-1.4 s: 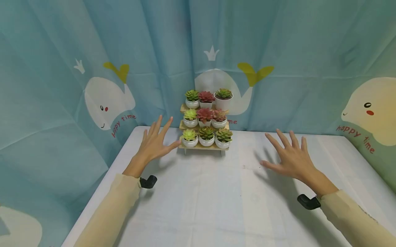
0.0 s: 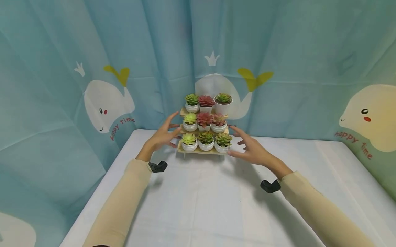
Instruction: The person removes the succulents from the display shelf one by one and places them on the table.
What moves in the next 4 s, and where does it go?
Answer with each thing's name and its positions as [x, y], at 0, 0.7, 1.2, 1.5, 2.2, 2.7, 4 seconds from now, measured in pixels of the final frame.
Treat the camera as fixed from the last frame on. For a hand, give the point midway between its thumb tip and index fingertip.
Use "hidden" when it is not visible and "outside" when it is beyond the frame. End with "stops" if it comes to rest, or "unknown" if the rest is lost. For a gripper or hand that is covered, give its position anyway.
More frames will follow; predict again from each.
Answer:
green red-tipped succulent in round white pot: [223, 143] [223, 143] [223, 142] [223, 142] [223, 142] [225, 142] [245, 134]
right hand: [229, 139] [224, 141] [224, 142] [224, 143] [224, 143] [226, 142] [245, 136]

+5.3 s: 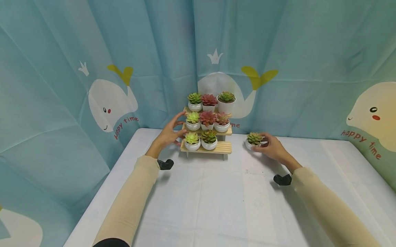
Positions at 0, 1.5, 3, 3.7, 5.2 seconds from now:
right hand: [254, 142] [255, 143] [263, 132] [248, 134] [214, 142]

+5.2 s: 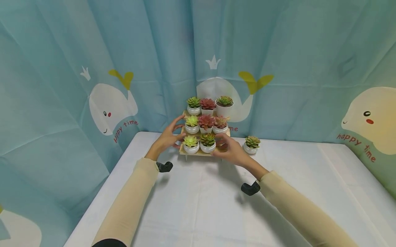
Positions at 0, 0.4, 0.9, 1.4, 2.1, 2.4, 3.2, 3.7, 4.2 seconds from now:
dark green succulent in round white pot: [208, 143] [208, 143] [207, 143] [208, 143] [207, 142] [208, 143] [210, 140] [214, 138] [228, 136]
right hand: [213, 145] [211, 145] [209, 144] [209, 144] [209, 144] [210, 144] [213, 140] [217, 139] [231, 137]

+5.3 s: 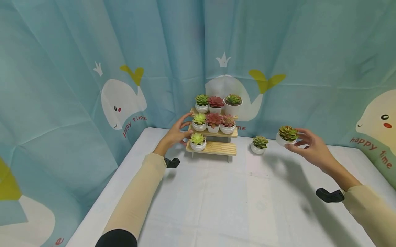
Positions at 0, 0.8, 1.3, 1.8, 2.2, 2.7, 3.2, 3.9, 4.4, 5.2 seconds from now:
dark green succulent in round white pot: [286, 136] [293, 140] [290, 143] [286, 147] stops
right hand: [290, 138] [297, 142] [293, 144] [289, 148] [288, 149] [288, 149] [288, 149] [290, 145] [293, 139] [286, 134]

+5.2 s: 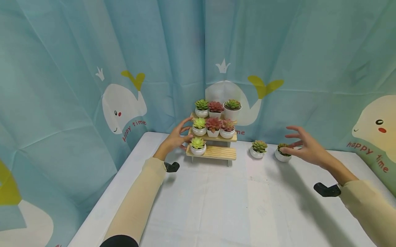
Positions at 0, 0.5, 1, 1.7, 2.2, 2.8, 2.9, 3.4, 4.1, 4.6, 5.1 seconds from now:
right hand: [285, 138] [267, 140] [242, 145] [214, 149] [206, 148] [201, 148] [201, 148] [200, 147] [200, 146] [200, 147] [204, 150]

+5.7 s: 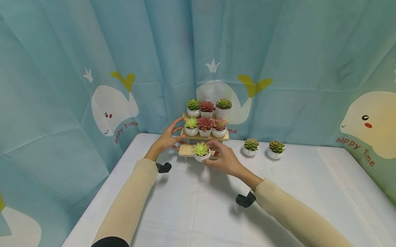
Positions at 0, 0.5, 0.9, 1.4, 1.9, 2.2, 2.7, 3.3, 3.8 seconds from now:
light green succulent in round white pot: [202, 152] [212, 152] [225, 151] [244, 146] [269, 140] [283, 138] [295, 140] [299, 147] [298, 152]
right hand: [204, 152] [215, 153] [228, 152] [247, 147] [272, 141] [286, 139] [299, 141] [304, 149] [302, 152]

